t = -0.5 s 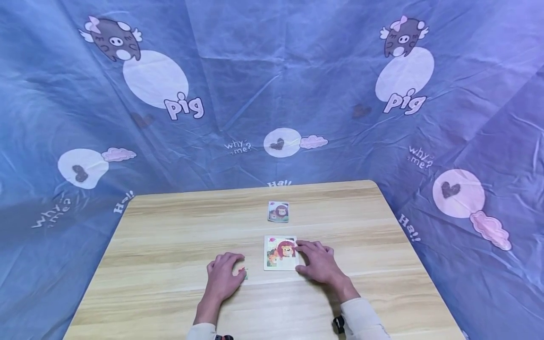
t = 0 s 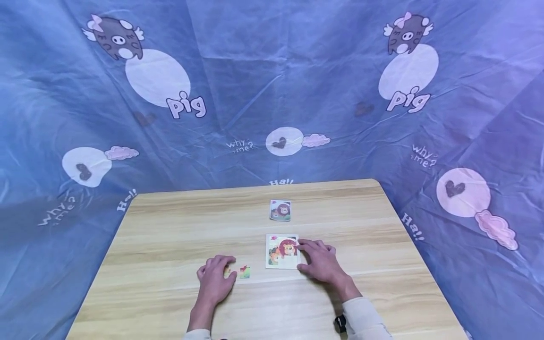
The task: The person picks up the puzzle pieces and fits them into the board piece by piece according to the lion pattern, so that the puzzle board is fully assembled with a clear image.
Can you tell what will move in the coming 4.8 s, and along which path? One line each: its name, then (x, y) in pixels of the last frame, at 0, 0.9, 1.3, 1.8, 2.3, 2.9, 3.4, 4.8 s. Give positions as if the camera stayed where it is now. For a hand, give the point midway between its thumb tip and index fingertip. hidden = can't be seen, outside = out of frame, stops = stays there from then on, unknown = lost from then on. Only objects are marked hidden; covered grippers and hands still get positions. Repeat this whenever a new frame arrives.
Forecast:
yellow-orange puzzle piece: (227, 271) (227, 271) (223, 271) (224, 270) (245, 265) (272, 260) (278, 261) (281, 260)
left hand: (240, 269) (224, 276) (224, 276) (223, 272) (245, 266) (274, 262) (279, 261) (285, 262)

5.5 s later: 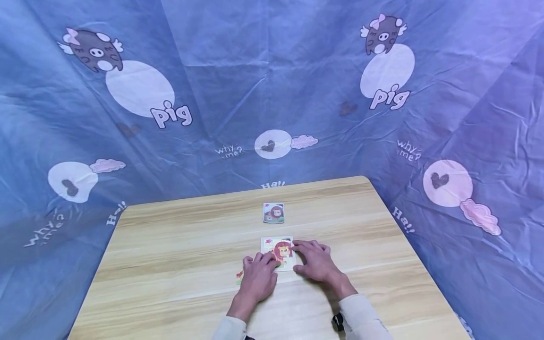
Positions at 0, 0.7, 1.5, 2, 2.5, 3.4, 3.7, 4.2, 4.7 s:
green and red puzzle piece: (240, 276) (240, 276) (240, 276) (240, 278) (240, 280) (257, 274) (269, 270) (283, 265) (285, 263)
left hand: (283, 270) (268, 271) (248, 278) (245, 283) (245, 285) (260, 276) (273, 272) (286, 267) (289, 264)

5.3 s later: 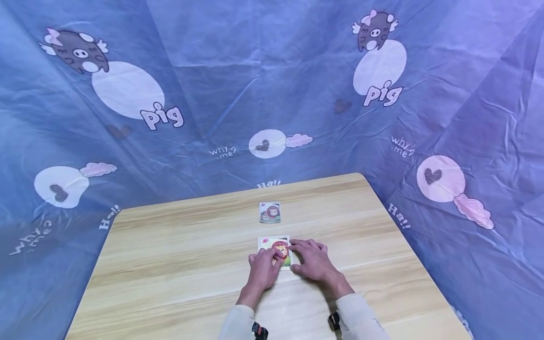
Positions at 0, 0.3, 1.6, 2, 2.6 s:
left hand: (289, 262) (288, 262) (290, 261) (290, 264) (240, 231)

